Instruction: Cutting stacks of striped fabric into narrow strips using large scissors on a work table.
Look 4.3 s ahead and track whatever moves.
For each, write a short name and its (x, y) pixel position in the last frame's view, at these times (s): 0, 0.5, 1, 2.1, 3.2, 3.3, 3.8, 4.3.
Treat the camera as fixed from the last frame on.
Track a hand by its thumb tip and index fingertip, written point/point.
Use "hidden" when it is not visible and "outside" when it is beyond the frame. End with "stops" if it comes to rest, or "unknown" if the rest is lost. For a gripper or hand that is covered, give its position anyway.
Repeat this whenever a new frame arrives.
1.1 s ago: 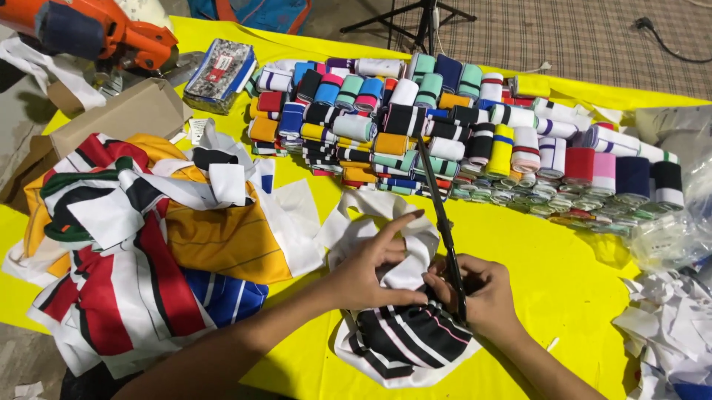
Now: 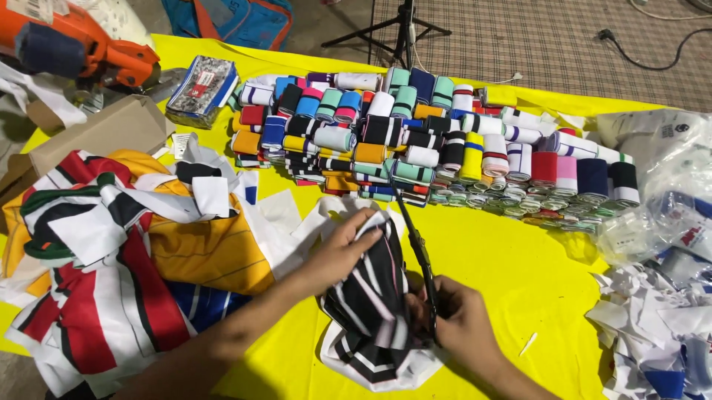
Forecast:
large black scissors: (418, 249) (409, 251) (422, 247) (464, 271) (446, 282) (449, 279) (442, 275) (432, 264)
left hand: (376, 235)/(384, 220) (383, 230)/(388, 211) (378, 232)/(386, 223) (365, 223)/(371, 203) (374, 245)/(380, 236) (371, 230)/(378, 223) (352, 204)/(354, 196) (367, 217)/(368, 195)
right hand: (407, 299)/(422, 307) (408, 294)/(424, 303) (416, 292)/(432, 301) (494, 311)/(495, 318) (481, 322)/(482, 330) (480, 317)/(480, 326) (483, 315)/(476, 327) (430, 317)/(461, 316)

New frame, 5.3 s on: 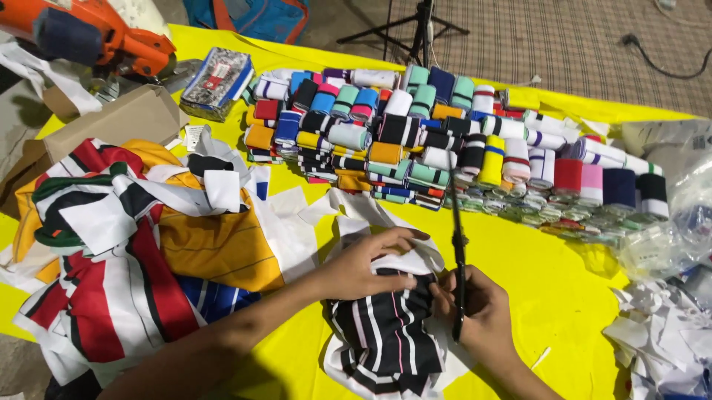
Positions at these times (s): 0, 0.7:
large black scissors: (458, 247) (492, 233)
left hand: (413, 282)/(417, 234) (408, 277)/(405, 219)
right hand: (431, 290)/(450, 294) (458, 283)/(468, 286)

